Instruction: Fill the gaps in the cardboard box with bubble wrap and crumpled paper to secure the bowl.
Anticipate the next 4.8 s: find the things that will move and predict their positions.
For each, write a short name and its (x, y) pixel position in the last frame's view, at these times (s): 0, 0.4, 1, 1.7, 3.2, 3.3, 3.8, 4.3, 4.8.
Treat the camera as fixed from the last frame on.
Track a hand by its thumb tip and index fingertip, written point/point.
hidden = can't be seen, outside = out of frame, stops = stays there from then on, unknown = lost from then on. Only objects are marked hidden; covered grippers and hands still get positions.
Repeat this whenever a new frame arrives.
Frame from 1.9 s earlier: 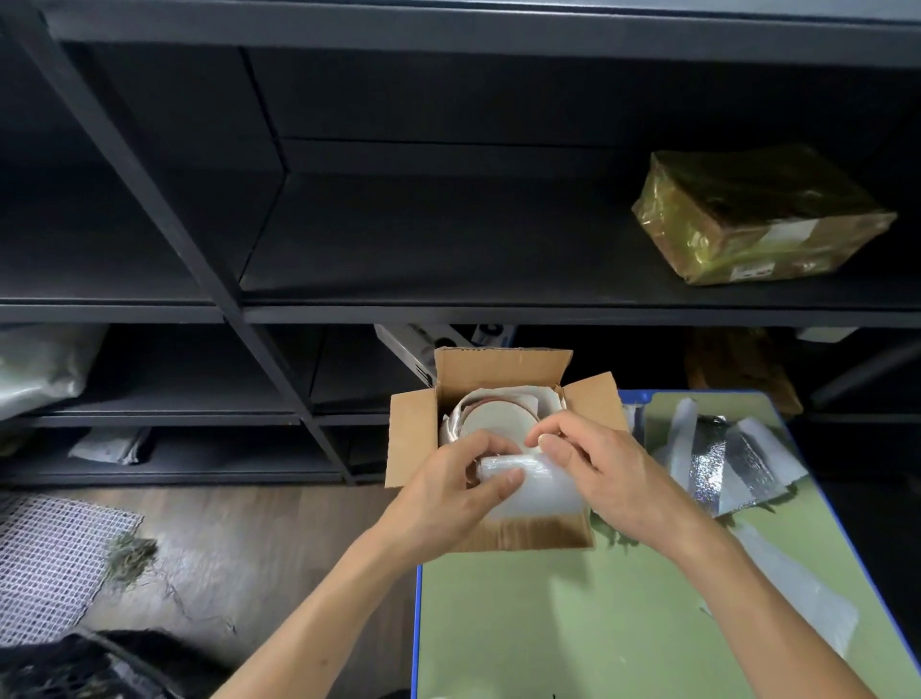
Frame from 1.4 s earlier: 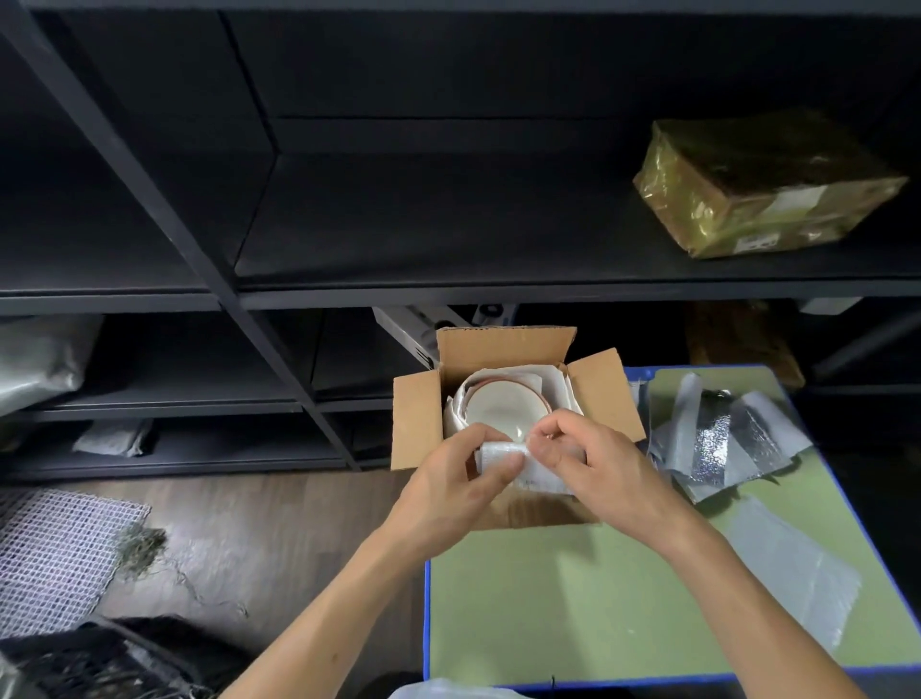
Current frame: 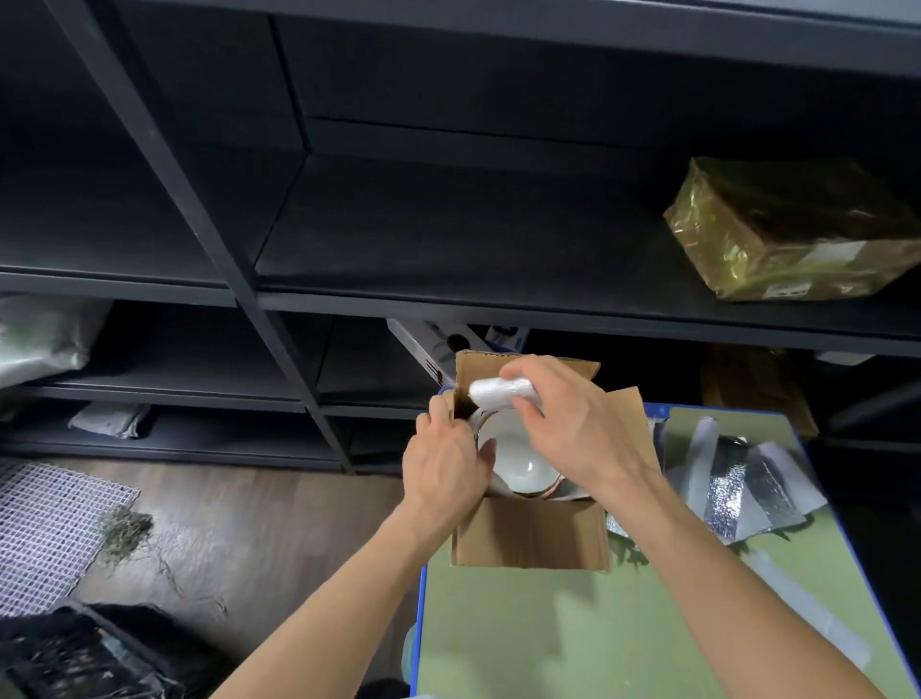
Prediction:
small silver-backed bubble wrap piece: (504, 392) (479, 405) (469, 408) (464, 413) (465, 413) (465, 413) (465, 413) hidden hidden
left hand: (494, 434)/(463, 434) (478, 440)/(466, 433) (479, 447)/(472, 422) (481, 452)/(471, 422) (486, 467)/(479, 434) (508, 472)/(502, 448) (678, 521)/(675, 515) (707, 556)/(694, 532) (739, 552)/(723, 530)
right hand: (523, 395)/(506, 374) (509, 399)/(479, 395) (480, 406)/(465, 389) (486, 427)/(462, 399) (563, 470)/(528, 437) (582, 477)/(551, 451) (692, 529)/(693, 542) (778, 575)/(760, 547) (785, 527)/(792, 542)

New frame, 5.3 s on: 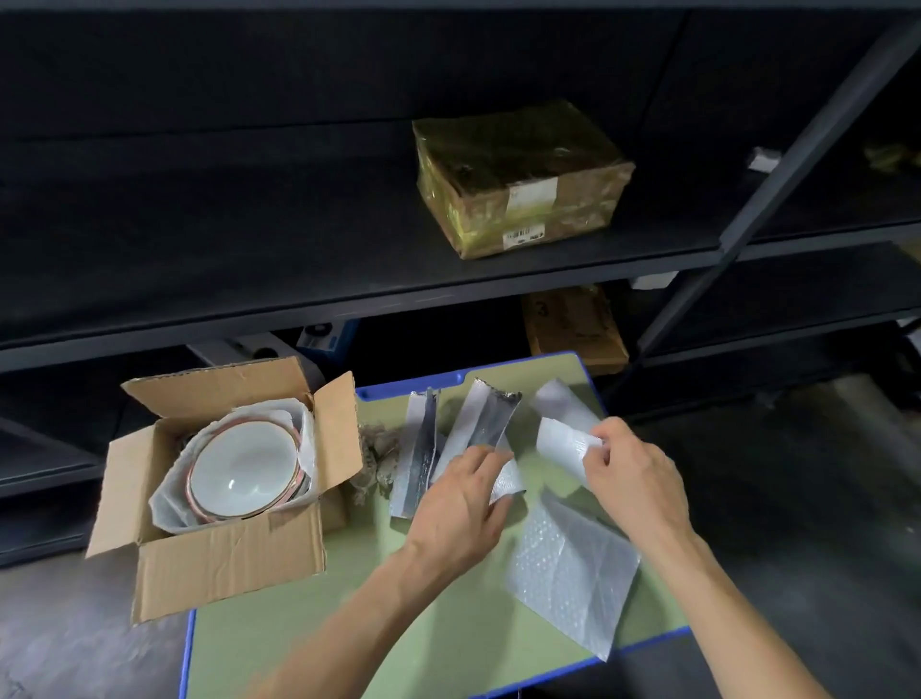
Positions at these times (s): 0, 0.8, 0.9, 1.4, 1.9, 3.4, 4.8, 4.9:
small silver-backed bubble wrap piece: (567, 445) (492, 487) (492, 492) (470, 490) (385, 485) (175, 508) (162, 521) (172, 519)
left hand: (510, 493)/(510, 453) (481, 502)/(474, 472) (482, 509)/(466, 481) (463, 503)/(453, 455) (374, 499)/(365, 459) (162, 495)/(170, 500) (155, 482)/(176, 478) (155, 482)/(178, 475)
right hand: (601, 449)/(596, 440) (489, 474)/(482, 461) (488, 474)/(480, 470) (466, 455)/(459, 463) (371, 468)/(379, 462) (162, 503)/(148, 491) (160, 531)/(138, 530) (180, 539)/(155, 539)

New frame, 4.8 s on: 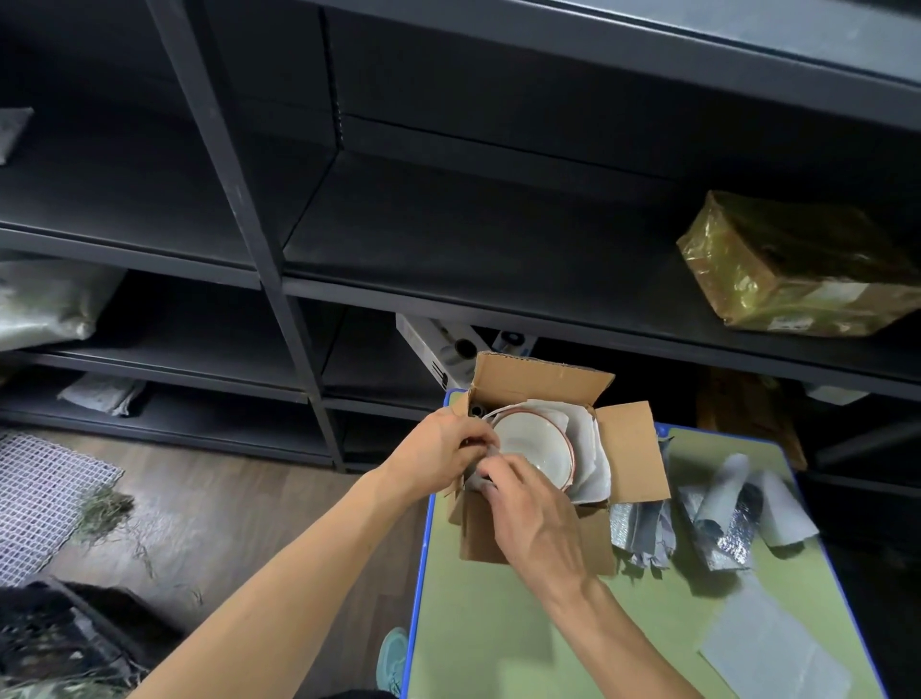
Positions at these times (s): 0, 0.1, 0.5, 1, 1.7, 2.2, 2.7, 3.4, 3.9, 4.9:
silver-backed bubble wrap sheet: (712, 548) (712, 548) (712, 548) (712, 548) (712, 548) (712, 548) (712, 548) (716, 536) (729, 553) (761, 531)
long curled silver bubble wrap: (730, 504) (730, 504) (730, 504) (730, 504) (730, 504) (730, 504) (730, 504) (717, 503) (729, 516) (763, 515)
left hand: (486, 442)/(498, 444) (484, 442)/(498, 442) (483, 441)/(498, 441) (482, 442)/(497, 443) (533, 487)/(541, 490) (712, 580)/(710, 580) (746, 528)/(726, 489) (695, 524)/(696, 521) (702, 542)/(697, 518) (733, 530)/(713, 498)
right hand: (490, 487)/(483, 479) (495, 498)/(479, 491) (484, 509)/(472, 498) (481, 507)/(478, 503) (575, 528)/(559, 521) (714, 570)/(708, 574) (781, 587)/(760, 571) (740, 562)/(752, 541) (766, 582)/(764, 557) (833, 560)/(824, 528)

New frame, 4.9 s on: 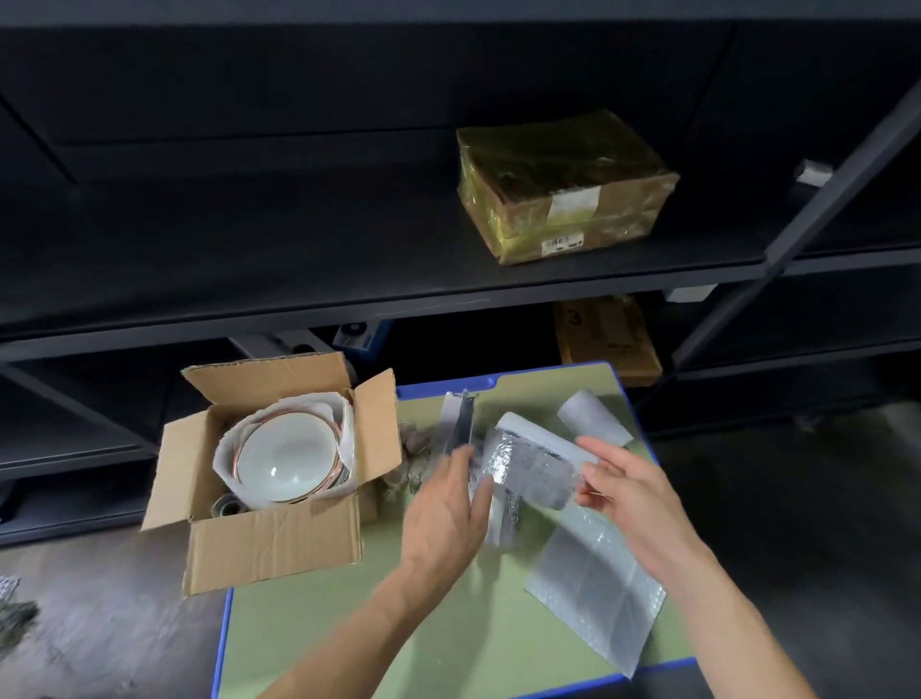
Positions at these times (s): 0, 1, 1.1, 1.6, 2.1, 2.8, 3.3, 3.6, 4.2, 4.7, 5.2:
silver-backed bubble wrap sheet: (538, 461) (516, 519) (515, 523) (507, 515) (480, 502) (380, 490) (286, 484) (270, 487) (252, 510) (257, 494) (234, 448)
left hand: (489, 473)/(475, 446) (462, 474)/(492, 460) (482, 466)/(494, 457) (462, 511)/(476, 488) (424, 506)/(443, 492) (326, 479)/(329, 450) (232, 490)/(229, 475) (198, 503)/(205, 493) (183, 522)/(188, 516) (189, 506)/(192, 501) (234, 473)/(218, 498)
right hand: (583, 474)/(576, 443) (522, 484)/(513, 474) (522, 484)/(515, 479) (523, 500)/(525, 488) (517, 499)/(495, 492) (377, 473)/(364, 454) (278, 489)/(263, 464) (274, 485)/(242, 483) (225, 526)/(215, 494) (233, 493)/(219, 486) (249, 430)/(208, 444)

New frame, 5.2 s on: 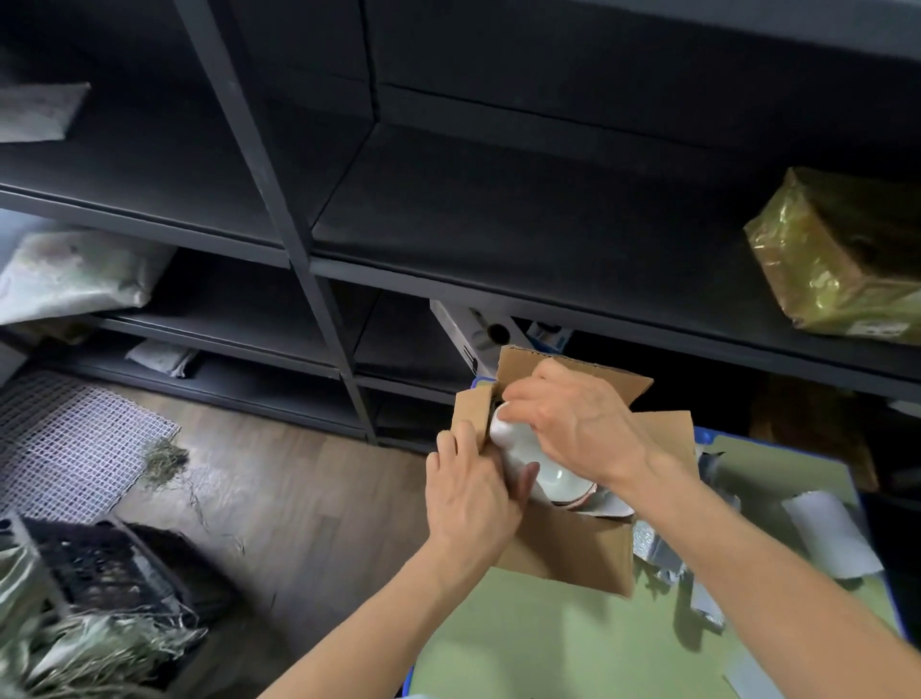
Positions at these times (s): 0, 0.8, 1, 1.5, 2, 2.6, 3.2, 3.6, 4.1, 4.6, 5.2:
silver-backed bubble wrap sheet: (507, 429) (504, 420) (503, 426) (494, 447) (497, 443) (492, 446) (492, 440) (490, 445) stops
left hand: (526, 462)/(489, 473) (537, 484)/(505, 476) (529, 526)/(513, 500) (529, 514)/(505, 474) (530, 505)/(497, 466) (528, 505)/(500, 473) (526, 515)/(503, 466) (530, 530)/(512, 492) (512, 528)/(514, 537) (594, 578)/(592, 584) (754, 664)/(751, 643)
right hand: (549, 425)/(513, 426) (554, 429)/(520, 419) (556, 434)/(517, 430) (509, 441)/(490, 452) (510, 438)/(491, 448) (499, 443)/(487, 441) (531, 443)/(503, 451) (503, 459)/(493, 471) (575, 498)/(538, 476) (656, 594)/(626, 568) (817, 678)/(791, 636)

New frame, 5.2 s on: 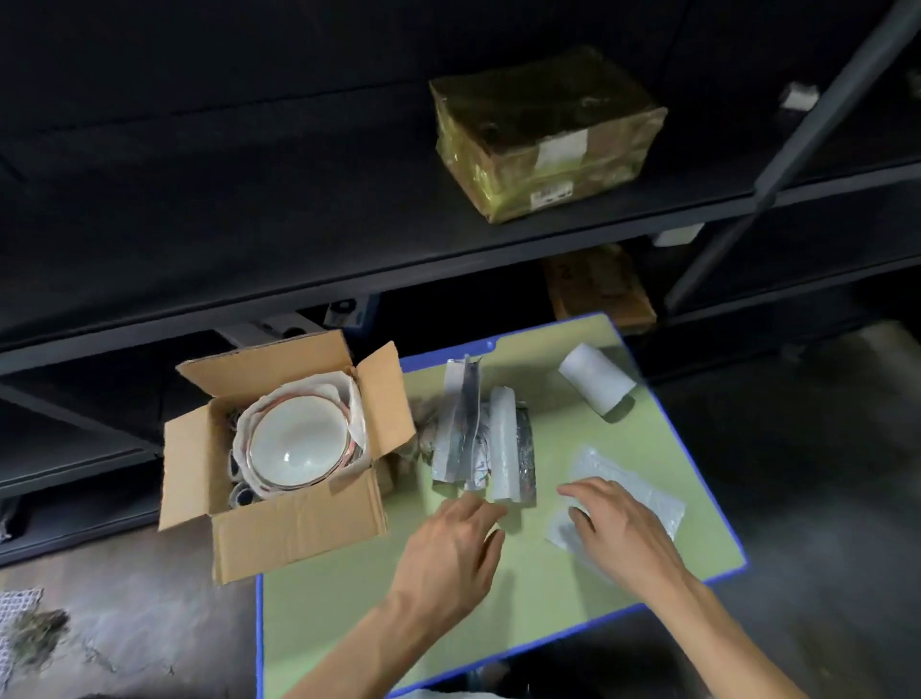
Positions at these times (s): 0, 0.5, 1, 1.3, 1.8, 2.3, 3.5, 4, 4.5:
long curled silver bubble wrap: (509, 444) (509, 444) (515, 428) (522, 443) (531, 429) (516, 435) (455, 435) (420, 446) (356, 441)
left hand: (500, 528)/(508, 509) (525, 459)/(520, 437) (517, 461)/(507, 439) (524, 479)/(518, 443) (552, 458)/(547, 422) (521, 446)/(513, 417) (446, 434)/(444, 438) (355, 449)/(385, 421) (294, 447)/(312, 428)
right hand: (577, 504)/(559, 481) (609, 433)/(600, 406) (523, 455)/(512, 448) (528, 466)/(526, 457) (551, 450)/(525, 447) (521, 450)/(502, 437) (464, 430)/(455, 425) (388, 421)/(373, 414) (333, 432)/(327, 409)

